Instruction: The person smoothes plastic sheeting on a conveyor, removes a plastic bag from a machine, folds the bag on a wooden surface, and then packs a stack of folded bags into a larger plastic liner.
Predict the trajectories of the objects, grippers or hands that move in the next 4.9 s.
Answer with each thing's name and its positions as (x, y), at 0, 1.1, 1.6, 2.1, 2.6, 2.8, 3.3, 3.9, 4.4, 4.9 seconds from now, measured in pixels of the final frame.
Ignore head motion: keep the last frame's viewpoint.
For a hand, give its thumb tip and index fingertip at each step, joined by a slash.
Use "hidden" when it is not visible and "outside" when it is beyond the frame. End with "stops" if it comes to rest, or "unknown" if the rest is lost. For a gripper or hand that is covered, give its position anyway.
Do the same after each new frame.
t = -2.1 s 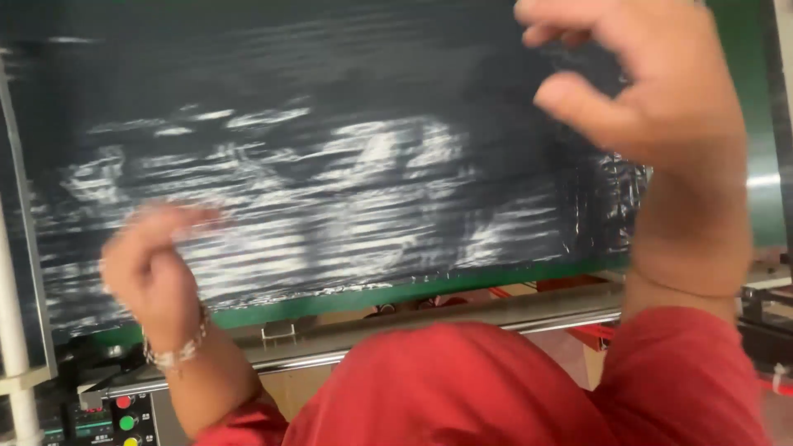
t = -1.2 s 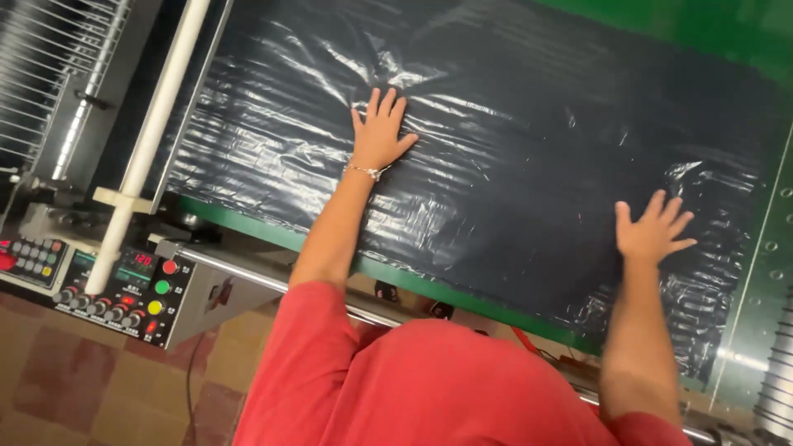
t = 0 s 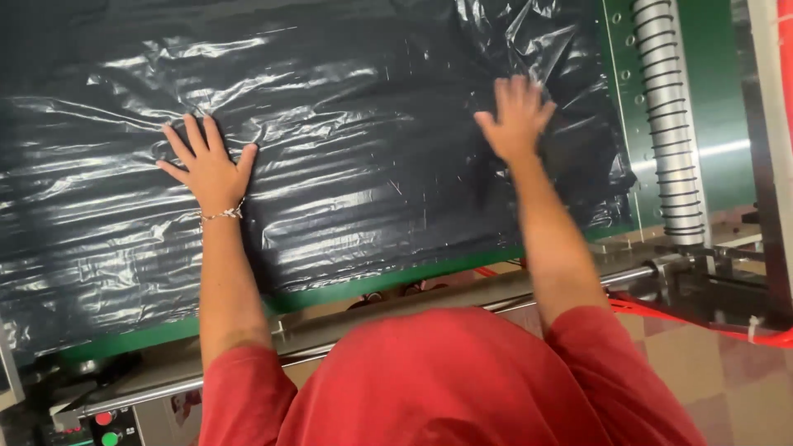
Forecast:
left hand: (254, 142)/(207, 117) (72, 216)/(52, 197) (284, 149)/(242, 116) (293, 165)/(260, 135) (134, 208)/(119, 196) (71, 213)/(69, 200) (264, 141)/(223, 114) (247, 171)/(213, 143) (67, 227)/(50, 215) (223, 159)/(180, 135)
right hand: (477, 116)/(500, 82) (297, 340)/(260, 309) (418, 117)/(433, 74) (513, 112)/(543, 82) (328, 246)/(305, 204) (316, 276)/(285, 248) (431, 130)/(445, 88) (494, 133)/(518, 96) (315, 293)/(277, 253) (396, 148)/(409, 97)

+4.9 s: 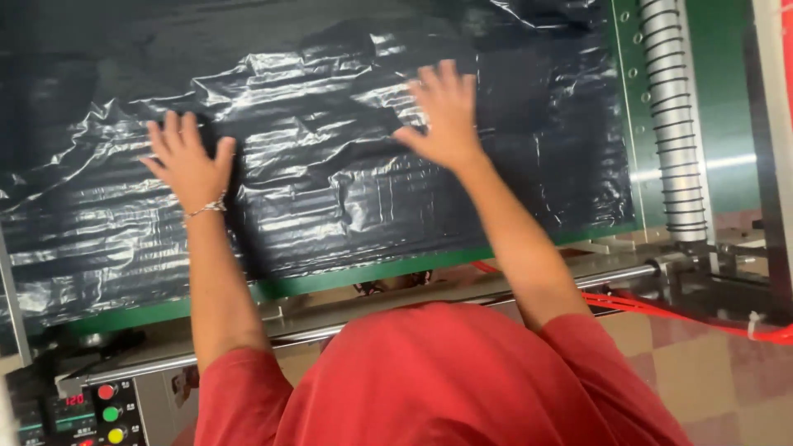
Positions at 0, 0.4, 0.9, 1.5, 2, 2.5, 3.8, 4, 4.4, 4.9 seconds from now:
left hand: (229, 140)/(189, 116) (262, 147)/(223, 122) (256, 213)/(244, 203) (171, 138)/(147, 136) (275, 133)/(230, 110) (239, 161)/(233, 148) (284, 134)/(235, 104) (280, 133)/(236, 106) (195, 149)/(144, 125) (170, 136)/(135, 122)
right hand: (396, 135)/(411, 86) (499, 125)/(528, 89) (426, 155)/(428, 125) (337, 235)/(320, 196) (499, 121)/(532, 91) (459, 130)/(481, 92) (499, 109)/(525, 75) (525, 102)/(557, 77) (397, 177)/(396, 128) (336, 250)/(316, 196)

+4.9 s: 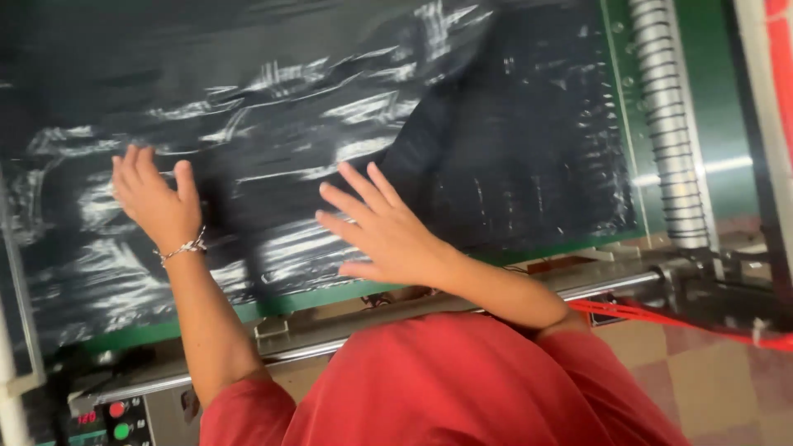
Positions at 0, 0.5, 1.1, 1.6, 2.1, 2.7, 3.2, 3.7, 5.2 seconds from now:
left hand: (183, 162)/(150, 149) (355, 202)/(331, 159) (386, 283)/(396, 251) (168, 208)/(185, 183) (278, 134)/(225, 110) (278, 145)/(238, 121) (306, 338)/(317, 298) (277, 192)/(235, 168) (271, 186)/(242, 172)
right hand: (342, 268)/(322, 217) (471, 135)/(490, 97) (426, 168)/(431, 119) (329, 303)/(287, 249) (361, 136)/(368, 83) (517, 91)/(547, 59) (331, 262)/(315, 181) (387, 156)/(392, 112) (374, 314)/(354, 254)

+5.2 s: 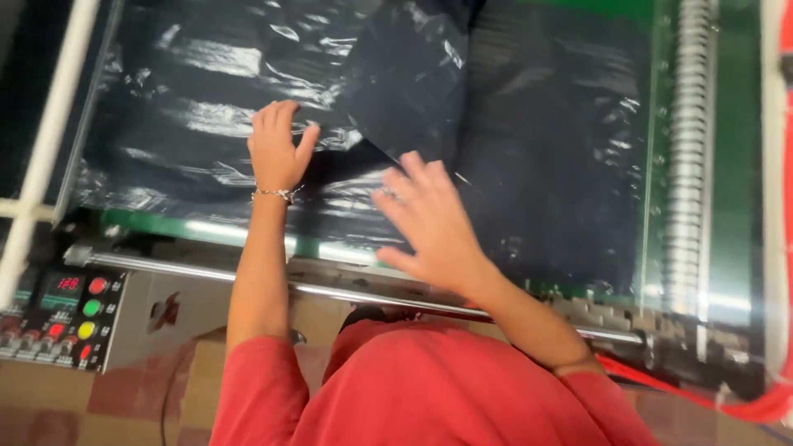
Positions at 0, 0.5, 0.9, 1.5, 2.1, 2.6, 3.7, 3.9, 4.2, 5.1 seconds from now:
left hand: (320, 129)/(301, 108) (410, 234)/(424, 202) (418, 233)/(418, 232) (418, 301)/(418, 295) (336, 99)/(315, 63) (341, 130)/(325, 88) (357, 123)/(340, 85) (361, 126)/(343, 87) (362, 128)/(344, 87) (425, 269)/(430, 241)
right hand: (370, 250)/(372, 190) (509, 187)/(539, 161) (534, 222)/(567, 209) (430, 179)/(455, 139) (381, 118)/(404, 81) (565, 167)/(601, 157) (382, 142)/(399, 107) (489, 127)/(515, 103) (561, 144)/(587, 123) (532, 413)/(533, 388)

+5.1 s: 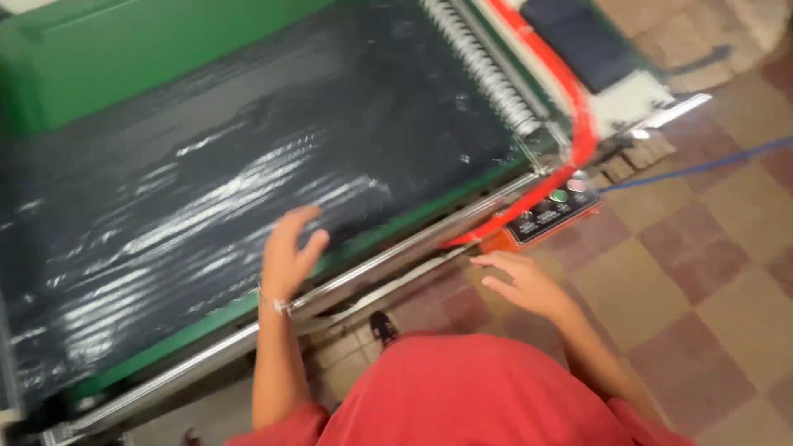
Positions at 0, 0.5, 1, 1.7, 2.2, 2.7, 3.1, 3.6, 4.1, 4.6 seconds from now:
stack of black plastic bags: (254, 186) (254, 186) (254, 186) (254, 186) (254, 186) (254, 186) outside outside outside outside
left hand: (326, 235)/(318, 216) (546, 226)/(509, 213) outside outside (744, 61)/(734, 65) outside (773, 44)/(744, 58) (781, 9)/(756, 20) outside outside
right hand: (484, 283)/(473, 265) (785, 359)/(769, 336) outside outside outside outside/(597, 1) outside outside outside outside

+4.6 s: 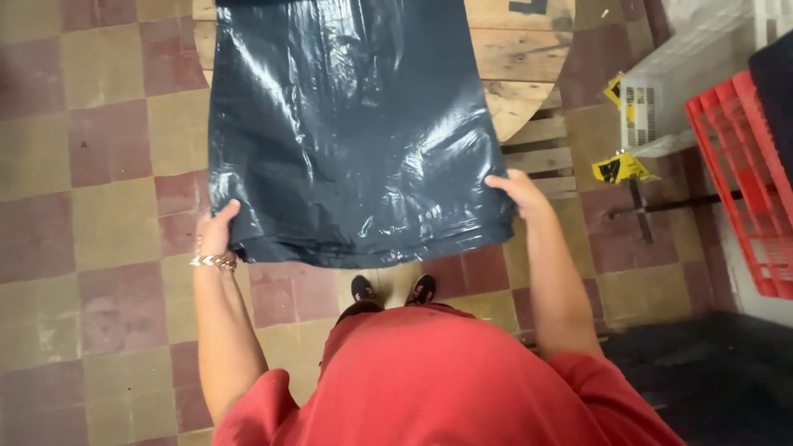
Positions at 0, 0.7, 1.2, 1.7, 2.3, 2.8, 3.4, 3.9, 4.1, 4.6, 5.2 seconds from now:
stack of black plastic bags: (353, 105) (375, 98) outside outside (408, 76) outside outside (371, 26) (370, 22) (376, 55) (377, 52)
left hand: (252, 196)/(239, 206) (187, 199)/(187, 191) unknown
right hand: (481, 181)/(486, 177) (624, 105)/(609, 108) unknown

